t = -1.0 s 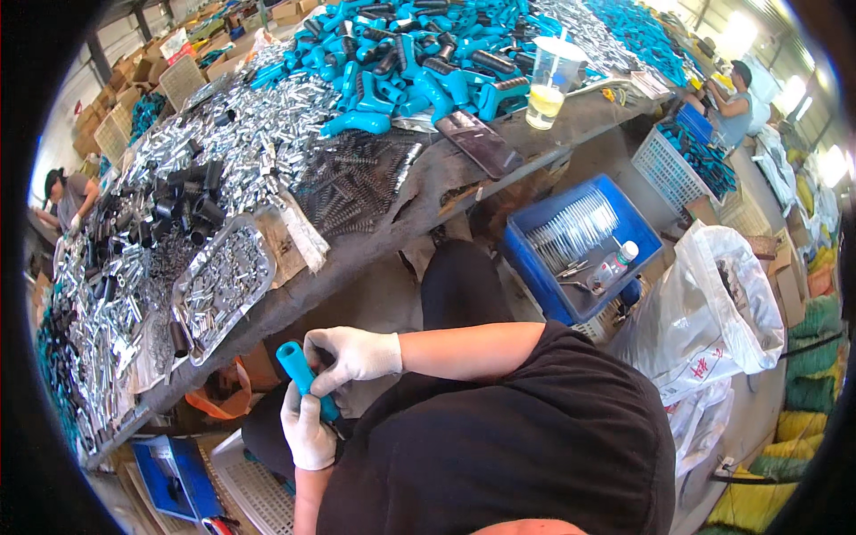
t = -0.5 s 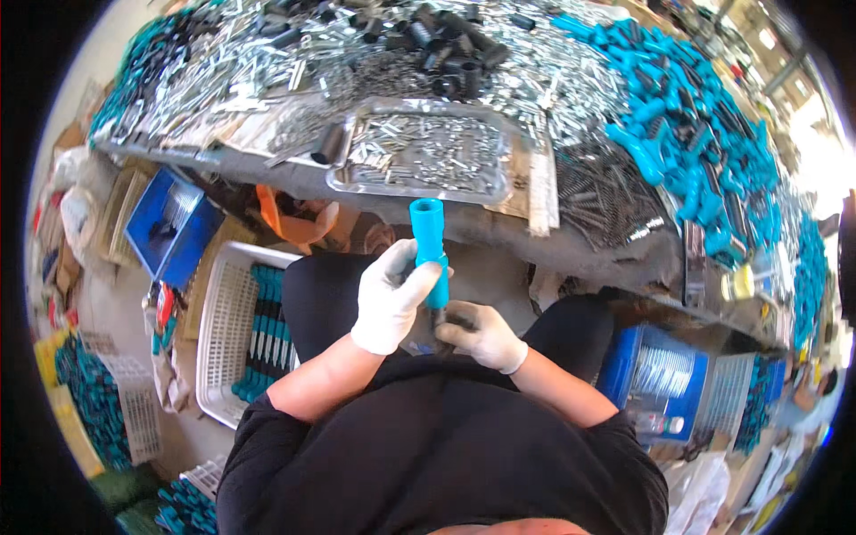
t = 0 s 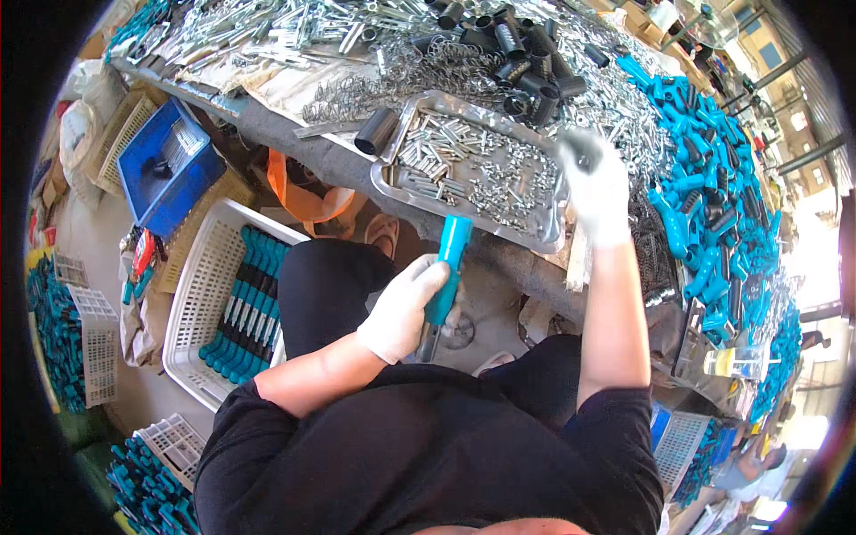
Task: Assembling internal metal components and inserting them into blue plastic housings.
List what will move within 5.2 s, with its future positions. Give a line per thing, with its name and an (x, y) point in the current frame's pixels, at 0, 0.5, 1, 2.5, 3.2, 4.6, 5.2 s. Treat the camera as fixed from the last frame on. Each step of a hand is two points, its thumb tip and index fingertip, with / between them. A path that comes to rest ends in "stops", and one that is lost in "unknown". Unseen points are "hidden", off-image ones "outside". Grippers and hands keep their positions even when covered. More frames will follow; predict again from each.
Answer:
teal plastic tube housing: (447, 270) (440, 290) (456, 381) (478, 346) (472, 358) (477, 339) (492, 361)
black ribbed plastic sleeve: hidden (548, 234) (508, 372) (482, 343) (474, 356) (479, 337) (492, 361)
left hand: (441, 261)/(455, 273) (437, 299)/(445, 294) (477, 388)/(476, 376) (489, 372)/(478, 358) (477, 387)/(472, 367) (494, 352)/(495, 332) (496, 387)/(496, 370)
right hand: (561, 147)/(562, 135) (536, 245)/(544, 208) (485, 379)/(496, 364) (622, 265)/(634, 257) (635, 259)/(639, 252) (531, 345)/(539, 335) (724, 320)/(725, 311)

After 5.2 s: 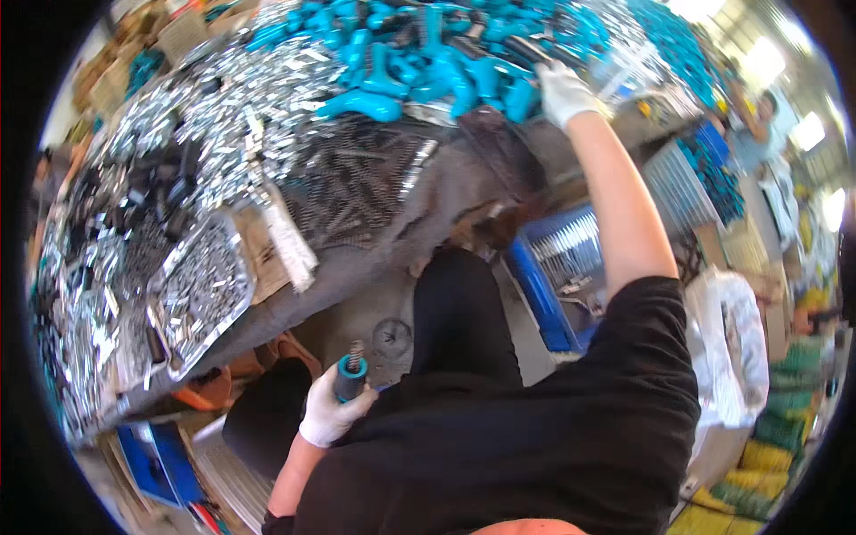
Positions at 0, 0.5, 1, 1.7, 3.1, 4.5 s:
teal plastic tube housing: (349, 380) (354, 365) (372, 362) (355, 390) (369, 399) (354, 397)
black ribbed plastic sleeve: (349, 380) (356, 364) (373, 360) (355, 388) (380, 384) (356, 393)
dark metal coil spring: (356, 354) (362, 338) (383, 334) (364, 356) hidden hidden
teal pistol-grip handle: hidden hidden hidden (490, 124) (439, 364) (379, 378)
left hand: (375, 393)/(364, 380) (380, 381)/(369, 367) (393, 380)/(381, 362) (380, 408)/(367, 393) (391, 402)/(372, 386) (371, 403)/(359, 383)
right hand: (547, 81)/(542, 73) (542, 97)/(524, 72) (538, 57)/(529, 35) (493, 151)/(510, 123) (405, 354)/(403, 338) (337, 431)/(299, 423)

